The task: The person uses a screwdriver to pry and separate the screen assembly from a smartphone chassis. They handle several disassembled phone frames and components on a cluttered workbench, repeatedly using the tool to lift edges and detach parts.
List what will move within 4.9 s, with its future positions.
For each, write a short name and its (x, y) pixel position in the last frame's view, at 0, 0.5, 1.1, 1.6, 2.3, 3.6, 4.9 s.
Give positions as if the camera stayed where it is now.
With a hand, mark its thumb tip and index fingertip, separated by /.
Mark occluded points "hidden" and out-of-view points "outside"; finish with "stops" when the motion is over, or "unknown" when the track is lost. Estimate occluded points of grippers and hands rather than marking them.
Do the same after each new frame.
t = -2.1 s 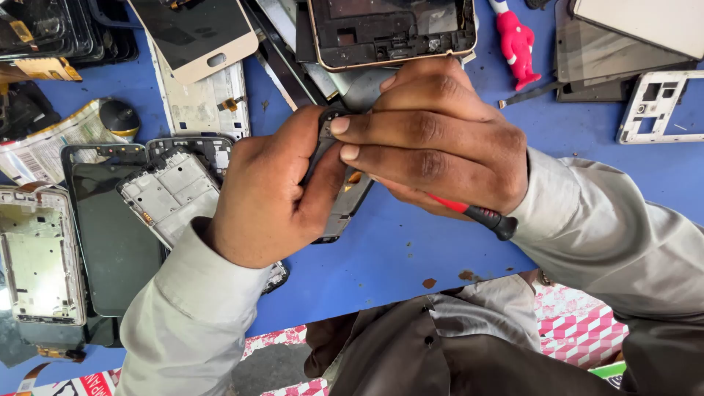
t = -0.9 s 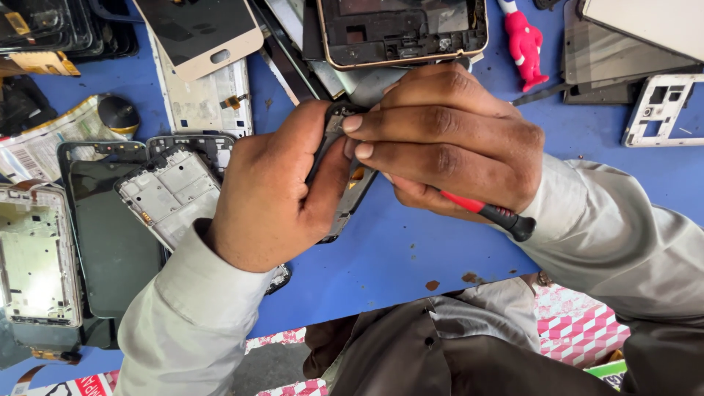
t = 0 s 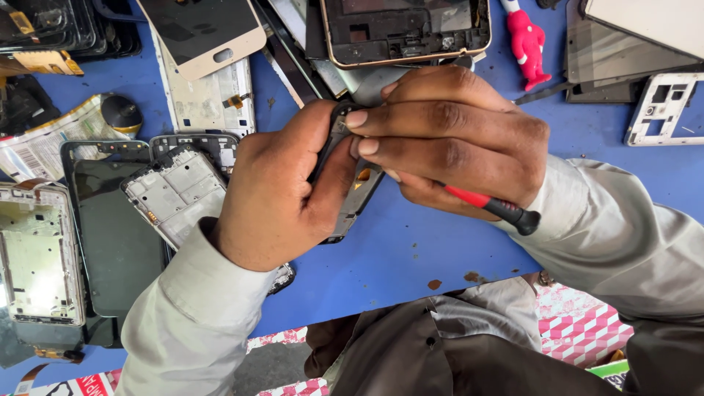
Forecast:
red and black screwdriver: (471, 198) (469, 195) (470, 196) (466, 196) (471, 207) (474, 188) (554, 224)
phone frame with orange flex cable: (355, 181) (358, 177) (362, 177) (361, 176) (360, 177) (361, 172) (74, 335)
left hand: (358, 139)/(358, 116) (354, 141)/(350, 121) (356, 144)/(356, 115) (356, 143)/(352, 112) (356, 145)/(359, 113) (357, 140)/(356, 120) outside
right hand: (388, 144)/(373, 144) (392, 138)/(374, 139) (393, 143)/(380, 143) (387, 147)/(384, 156) (399, 160)/(394, 157) (410, 136)/(401, 136) (492, 230)/(461, 146)

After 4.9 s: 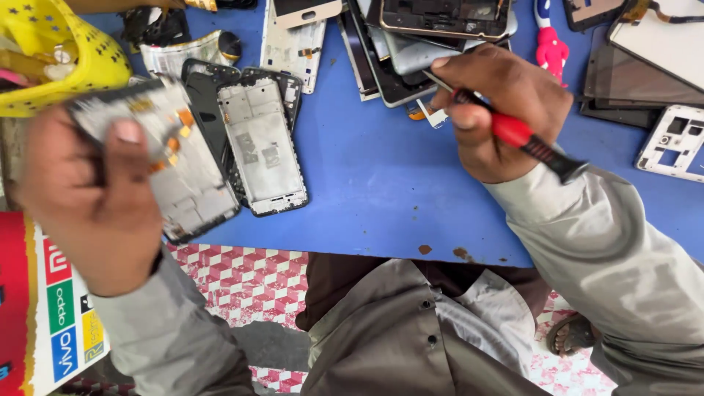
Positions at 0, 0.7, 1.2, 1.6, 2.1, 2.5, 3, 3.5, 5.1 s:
red and black screwdriver: (506, 128) (449, 140) (413, 153) (424, 151) (426, 141) (423, 138) (424, 154) (600, 167) (617, 265)
phone frame with orange flex cable: (165, 160) (266, 154) (285, 142) stops
left hand: (125, 128)/(123, 123) (238, 113)/(198, 86) (482, 337)/(502, 324) (524, 328)/(533, 315) (588, 312)/(589, 302) (585, 312)/(580, 303) (533, 323)/(522, 316) (444, 324)/(430, 317) (350, 178)/(317, 125)
right hand: (457, 114)/(451, 69) (402, 119)/(410, 101) (373, 130)/(378, 118) (386, 129)/(389, 115) (387, 113)/(391, 101) (385, 110)/(389, 99) (381, 130)/(382, 114) (553, 111)/(564, 90) (622, 217)/(627, 206)

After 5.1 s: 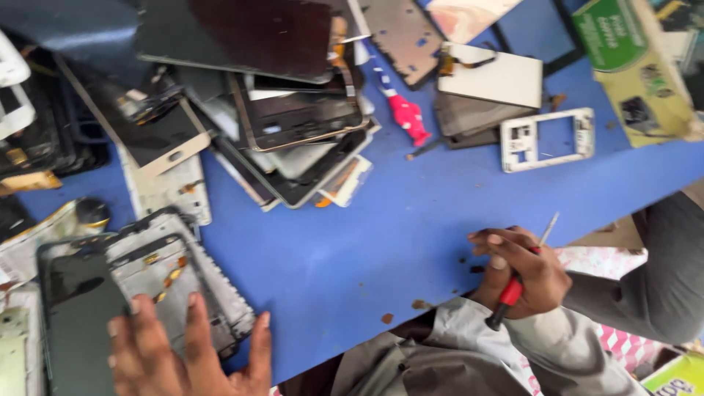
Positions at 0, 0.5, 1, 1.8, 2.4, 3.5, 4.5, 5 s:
red and black screwdriver: (514, 288) (568, 288) (543, 297) (511, 301) (497, 269) (323, 284) (339, 278) (340, 275)
phone frame with orange flex cable: (176, 297) (176, 297) (176, 297) (176, 297) (176, 297) (194, 295) (196, 266) (209, 265)
larger silver phone frame with black rim: (207, 275) (207, 275) (207, 275) (207, 275) (207, 275) (207, 275) (154, 270) (164, 266)
right hand: (495, 244)/(494, 230) (557, 299)/(540, 251) (516, 285)/(500, 250) (483, 268)/(485, 262) (470, 235)/(468, 233) (291, 274)/(279, 276) (312, 279)/(300, 269) (310, 274)/(302, 266)

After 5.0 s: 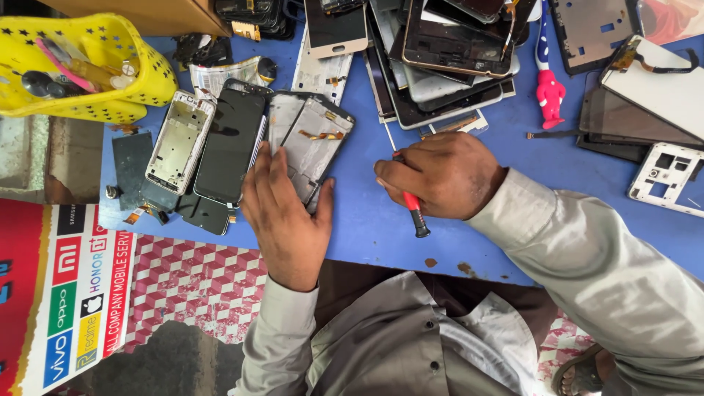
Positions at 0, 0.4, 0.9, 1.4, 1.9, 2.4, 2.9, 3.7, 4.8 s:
red and black screwdriver: (409, 196) (413, 176) (401, 193) (413, 202) (415, 160) (420, 158) (414, 158) (420, 154) (416, 165)
phone frame with orange flex cable: (311, 152) (342, 182) (346, 214) (351, 220) (346, 191) (336, 179) (334, 180) (343, 181) (347, 194)
larger silver phone frame with black rim: (286, 130) (338, 190) (347, 223) (357, 227) (344, 195) (336, 193) (337, 192) (344, 190) (348, 204)
left hand: (327, 181)/(280, 150) (345, 225)/(309, 181) (347, 258)/(319, 207) (343, 246)/(335, 203) (308, 219)/(329, 193) (279, 201)/(314, 187) (280, 199)/(312, 179) (265, 207)/(310, 177) (324, 220)/(318, 189)
right hand: (387, 183)/(386, 169) (375, 198)/(385, 159) (376, 235)/(355, 181) (385, 244)/(372, 192) (376, 193)/(385, 163) (375, 166)/(387, 156) (369, 161)/(381, 151) (373, 155)/(384, 140) (371, 189)/(380, 145)

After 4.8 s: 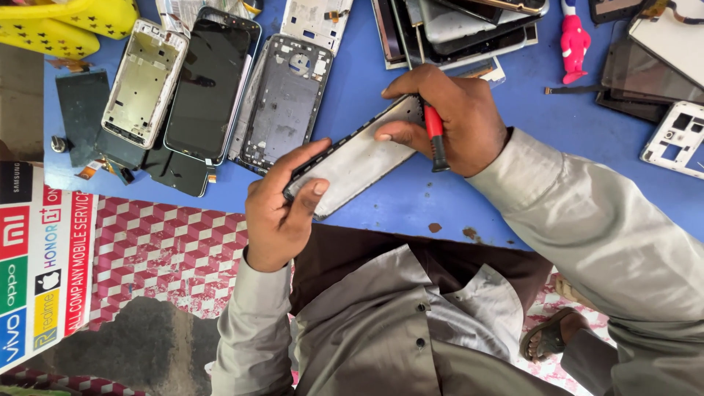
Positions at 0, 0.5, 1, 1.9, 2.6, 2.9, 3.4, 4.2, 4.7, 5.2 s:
red and black screwdriver: (432, 117) (431, 145) (447, 157) (433, 161) (448, 143) (456, 135) (473, 126) (456, 137) (468, 129) (472, 129)
phone frame with orange flex cable: (352, 148) (349, 158) (366, 169) (374, 160) (364, 124) (368, 108) (380, 89) (374, 105) (380, 89) (387, 86)
larger silver phone frame with black rim: (354, 160) (353, 170) (366, 174) (370, 176) (364, 142) (368, 124) (376, 98) (370, 111) (374, 96) (381, 93)
dark grey phone back cover: (284, 105) (284, 105) (284, 105) (284, 105) (284, 105) (299, 86) (294, 150) (303, 216) (317, 174) (320, 172)
left hand: (326, 178)/(319, 144) (327, 183)/(321, 152) (352, 199)/(350, 163) (362, 201)/(368, 175) (321, 164)/(286, 123) (323, 163)/(302, 146) (248, 188)/(250, 175) (209, 148)/(255, 177) (230, 130)/(247, 104) (237, 121)/(246, 67)
right hand: (379, 144)/(392, 93) (381, 163)/(396, 120) (395, 172)/(399, 136) (400, 169)/(390, 141) (409, 145)/(411, 110) (401, 126)/(418, 97) (403, 111)/(432, 86) (398, 127)/(419, 101) (396, 111)/(431, 94) (400, 110)/(437, 86)

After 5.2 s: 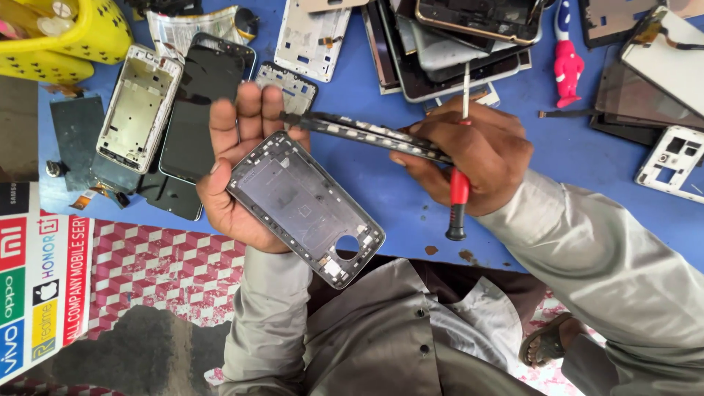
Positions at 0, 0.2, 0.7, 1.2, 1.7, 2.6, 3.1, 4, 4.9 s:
red and black screwdriver: (460, 176) (464, 179) (462, 175) (449, 190) (449, 187) (436, 204) (428, 205) (427, 206) (444, 194)
phone frame with orange flex cable: (374, 130) (370, 136) (372, 126) (357, 159) (366, 162) (349, 160) (339, 166) (325, 166) (352, 150)
larger silver phone frame with black rim: (368, 136) (368, 146) (368, 137) (353, 168) (360, 170) (346, 181) (339, 190) (321, 187) (347, 158)
dark grey phone back cover: (307, 209) (303, 212) (321, 195) (344, 213) (367, 212) (382, 221) (384, 224) (353, 249) (319, 259)
left hand: (221, 163)/(229, 109) (226, 165)/(233, 94) (259, 156)/(262, 146) (260, 180)/(298, 133) (319, 183)/(309, 144) (323, 189)/(301, 104) (321, 190)/(284, 121) (249, 208)/(272, 108) (191, 165)/(279, 118)
right hand: (387, 152)/(425, 132) (390, 154)/(427, 136) (390, 151)/(431, 130) (381, 176)/(411, 154) (383, 177)/(407, 159) (396, 180)/(403, 163) (390, 192)/(389, 165) (382, 191)/(383, 164) (383, 171)/(404, 157)

